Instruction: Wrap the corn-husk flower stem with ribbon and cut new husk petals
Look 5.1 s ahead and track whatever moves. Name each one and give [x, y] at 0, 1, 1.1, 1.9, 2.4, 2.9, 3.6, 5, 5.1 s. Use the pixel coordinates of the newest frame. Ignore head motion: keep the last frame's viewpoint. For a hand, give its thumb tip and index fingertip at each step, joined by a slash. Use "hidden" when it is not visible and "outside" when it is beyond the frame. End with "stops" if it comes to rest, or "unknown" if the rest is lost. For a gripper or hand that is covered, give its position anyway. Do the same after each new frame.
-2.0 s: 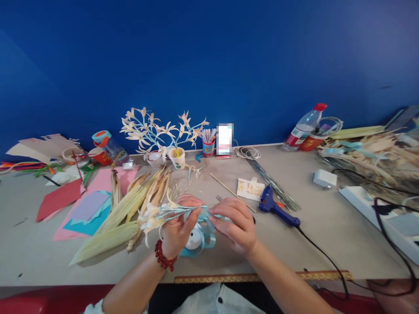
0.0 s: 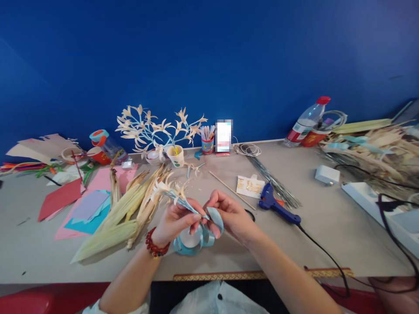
corn-husk flower stem: [178, 197] [181, 188] [181, 187] [176, 196] [179, 192] [181, 187] [184, 189] [182, 192] [181, 194]
left hand: [200, 215]/[203, 216] [201, 205]/[198, 199] [201, 205]/[198, 199] [201, 205]/[199, 203] [199, 207]/[201, 207] [203, 206]/[202, 202] [203, 210]/[204, 207] [202, 206]/[204, 210] [202, 205]/[204, 209]

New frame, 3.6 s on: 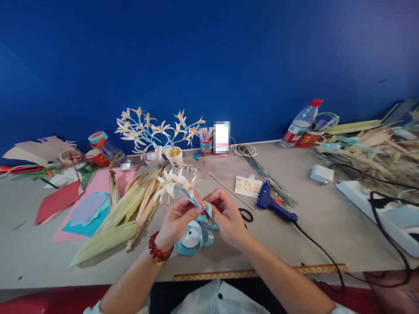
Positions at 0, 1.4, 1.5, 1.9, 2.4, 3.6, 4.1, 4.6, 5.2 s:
corn-husk flower stem: [183, 188] [182, 192] [181, 193] [179, 194] [174, 201] [171, 236] [160, 235] [174, 202] [166, 199]
light blue ribbon with spool: [198, 232] [199, 231] [199, 231] [198, 234] [197, 233] [201, 245] [194, 242] [191, 237] [188, 239]
small single husk flower: [194, 169] [194, 169] [194, 169] [194, 169] [194, 169] [194, 169] [194, 169] [194, 169] [200, 179]
left hand: [202, 209]/[203, 207] [201, 205]/[203, 209] [201, 204]/[203, 208] [202, 206]/[202, 207] [200, 206]/[199, 209] [200, 228]/[203, 226] [191, 221]/[194, 221] [191, 210]/[192, 214] [187, 211]/[189, 212]
right hand: [206, 203]/[209, 206] [208, 202]/[213, 204] [209, 202]/[212, 204] [211, 205]/[210, 205] [210, 211]/[203, 206] [213, 267]/[207, 262] [206, 166]/[203, 167] [203, 170]/[202, 169] [201, 193]/[205, 193]

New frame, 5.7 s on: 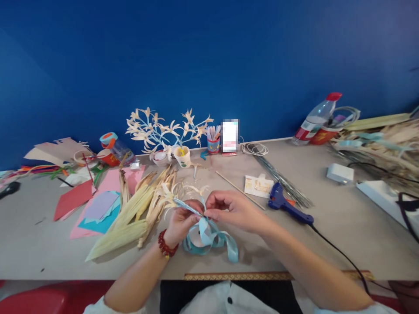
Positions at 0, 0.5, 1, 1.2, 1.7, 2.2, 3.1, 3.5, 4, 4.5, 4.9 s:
corn-husk flower stem: [179, 201] [179, 199] [177, 201] [173, 199] [171, 201] [171, 201] [168, 205] [170, 208] [176, 206] [172, 207] [172, 207]
blue hot glue gun: [285, 202] [285, 202] [285, 202] [285, 202] [285, 202] [285, 202] [285, 202] [285, 202] [285, 201] [298, 191] [313, 184]
small white printed card: [258, 186] [258, 186] [258, 186] [258, 186] [258, 186] [258, 186] [258, 186] [258, 186] [258, 186] [270, 185] [283, 180]
left hand: [200, 216]/[200, 215] [200, 213]/[201, 215] [200, 211]/[200, 212] [197, 208]/[199, 209] [196, 209]/[196, 210] [195, 209]/[195, 209] [193, 212]/[195, 208] [196, 214]/[198, 213] [200, 215]/[201, 213] stops
right hand: [205, 214]/[209, 215] [203, 212]/[207, 213] [204, 211]/[205, 213] [208, 212]/[200, 213] [209, 212]/[201, 215] [208, 215]/[198, 217] [208, 216]/[198, 209] [288, 206]/[281, 197] [291, 212]/[289, 202] [306, 202]/[301, 194] [313, 194]/[302, 191]

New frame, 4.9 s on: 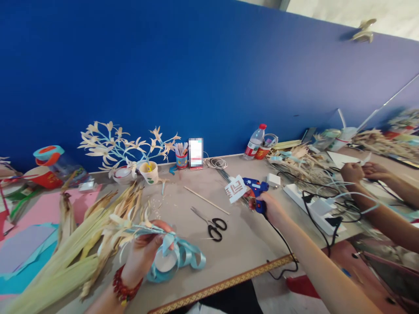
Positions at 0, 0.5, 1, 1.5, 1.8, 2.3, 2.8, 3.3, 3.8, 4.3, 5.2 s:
blue hot glue gun: [255, 190] [233, 188] [233, 187] [229, 215] [210, 246] [208, 248] [208, 248] [210, 250] [210, 252] [210, 250] [232, 209]
small white printed card: [236, 188] [215, 195] [216, 193] [212, 194] stops
right hand: [257, 198]/[250, 197] [228, 193]/[230, 192] [228, 193]/[232, 191] [222, 223]/[221, 216] [211, 260]/[212, 254] [206, 258]/[212, 255] [205, 259]/[215, 252] [207, 260]/[216, 252] [208, 261]/[215, 252] [208, 261]/[215, 250] [239, 212]/[237, 208]

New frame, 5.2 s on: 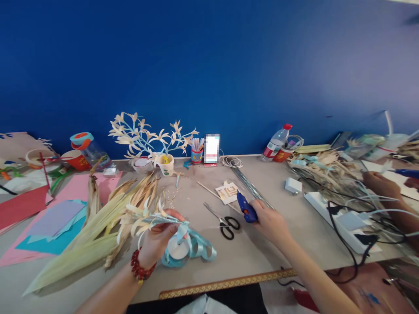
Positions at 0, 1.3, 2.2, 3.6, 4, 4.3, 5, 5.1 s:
corn-husk flower stem: [151, 220] [155, 221] [161, 220] [161, 226] [159, 227] [161, 223] [147, 200] [146, 201]
light blue ribbon with spool: [183, 245] [179, 245] [188, 243] [190, 241] [191, 244] [193, 245] [188, 239] [188, 239]
left hand: [179, 223]/[180, 222] [185, 224]/[183, 224] [188, 235]/[189, 235] [190, 230]/[190, 234] unknown
right hand: [254, 214]/[252, 209] [192, 239]/[186, 241] [203, 222]/[198, 218] [191, 222]/[197, 218] [190, 227]/[194, 224] [187, 229]/[192, 226] [231, 243]/[206, 223] [225, 248]/[205, 221]

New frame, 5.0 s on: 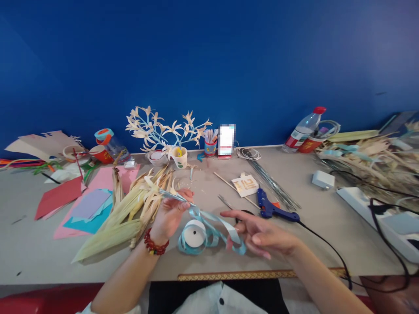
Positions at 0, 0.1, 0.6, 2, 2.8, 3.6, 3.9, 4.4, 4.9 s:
corn-husk flower stem: [164, 192] [162, 192] [152, 186] [170, 206] [173, 206] [180, 203] [183, 205] [181, 207] [179, 217]
light blue ribbon with spool: [204, 230] [204, 230] [201, 228] [204, 233] [210, 234] [209, 234] [210, 235] [212, 238] [213, 240]
left hand: [189, 204]/[189, 205] [185, 202]/[185, 202] [172, 195]/[173, 195] [205, 200]/[205, 200] [205, 204]/[204, 203] [206, 211]/[206, 209] [208, 216]/[209, 217] [209, 223]/[208, 223] [207, 229]/[207, 230]
right hand: [250, 238]/[222, 216] [243, 242]/[220, 214] [241, 204]/[237, 199] [211, 221]/[213, 216] [223, 227]/[217, 229] [229, 216]/[231, 222] [225, 211]/[231, 214] [219, 218]/[221, 217] [217, 222]/[216, 225]

